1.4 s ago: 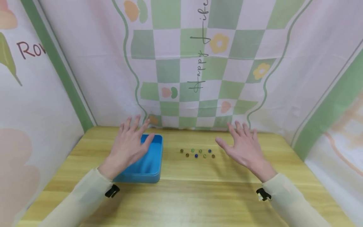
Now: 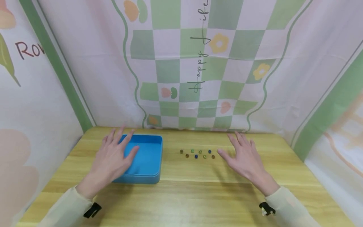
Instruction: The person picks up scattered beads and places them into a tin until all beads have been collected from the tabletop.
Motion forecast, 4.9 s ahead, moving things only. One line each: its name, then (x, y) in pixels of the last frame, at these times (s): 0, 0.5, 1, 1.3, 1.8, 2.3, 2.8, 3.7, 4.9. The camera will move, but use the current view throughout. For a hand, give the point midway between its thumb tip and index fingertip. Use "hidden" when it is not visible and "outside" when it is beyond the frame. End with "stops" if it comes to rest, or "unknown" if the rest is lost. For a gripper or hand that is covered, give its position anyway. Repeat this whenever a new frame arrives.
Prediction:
left hand: (144, 138) (135, 144) (128, 153) (125, 160) (124, 165) (126, 164) (129, 163) stops
right hand: (232, 142) (231, 145) (229, 148) (227, 151) (228, 154) (226, 156) (224, 156) (221, 156) (221, 157)

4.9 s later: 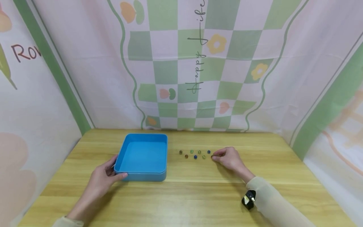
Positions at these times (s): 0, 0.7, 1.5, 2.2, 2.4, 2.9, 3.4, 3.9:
amber glass bead: (212, 157) (212, 156) (203, 151) (192, 146) (190, 146) (180, 143) (172, 141) (165, 141)
right hand: (220, 157) (219, 157) (211, 152) (200, 147) (198, 146) (189, 144) (181, 142) (173, 142)

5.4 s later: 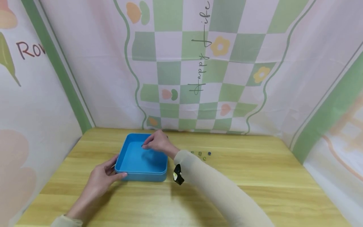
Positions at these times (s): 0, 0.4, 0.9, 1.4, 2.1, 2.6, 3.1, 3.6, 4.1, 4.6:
amber glass bead: (142, 146) (140, 146) (138, 146) (138, 147) (132, 155) stops
right hand: (151, 146) (148, 146) (147, 147) (147, 147) (157, 138) (179, 141) (200, 148) (211, 155) (212, 159) (212, 158)

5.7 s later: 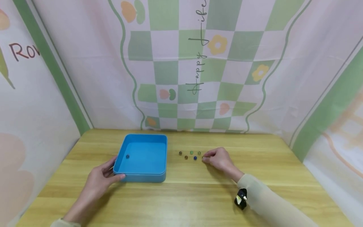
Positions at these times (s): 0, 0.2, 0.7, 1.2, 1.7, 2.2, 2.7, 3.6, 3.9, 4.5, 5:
clear yellow-green glass bead: (203, 158) (203, 157) (200, 155) (193, 152) (184, 149) (175, 147) (165, 145) (150, 145) (147, 144) (142, 144) (140, 145)
right hand: (210, 158) (210, 158) (208, 155) (201, 151) (191, 149) (183, 147) (173, 145) (157, 144) (154, 144) (150, 143) (148, 145)

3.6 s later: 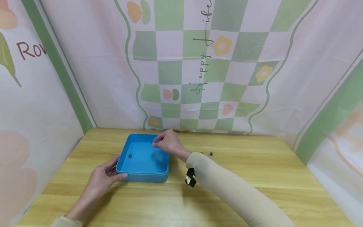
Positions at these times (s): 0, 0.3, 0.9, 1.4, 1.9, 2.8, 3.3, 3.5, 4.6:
clear yellow-green glass bead: (153, 144) (150, 144) (145, 144) (143, 145) (141, 146) (143, 151) stops
right hand: (160, 143) (157, 143) (153, 143) (151, 144) (149, 145) (151, 143) (157, 144) (165, 146) (204, 150)

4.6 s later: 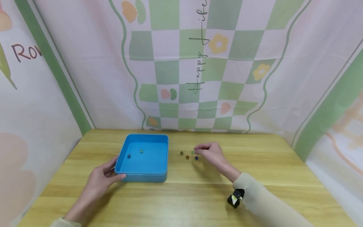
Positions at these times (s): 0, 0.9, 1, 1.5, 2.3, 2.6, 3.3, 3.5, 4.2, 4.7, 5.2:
dark blue glass bead: (210, 153) (210, 153) (210, 153) (210, 153) (210, 153) (210, 153) (210, 153) (209, 152) (205, 148) (198, 146) (190, 142)
right hand: (202, 150) (222, 153) (223, 153) (225, 153) (218, 153) (217, 153) (218, 153) (217, 153) (213, 150) (206, 147) (197, 143)

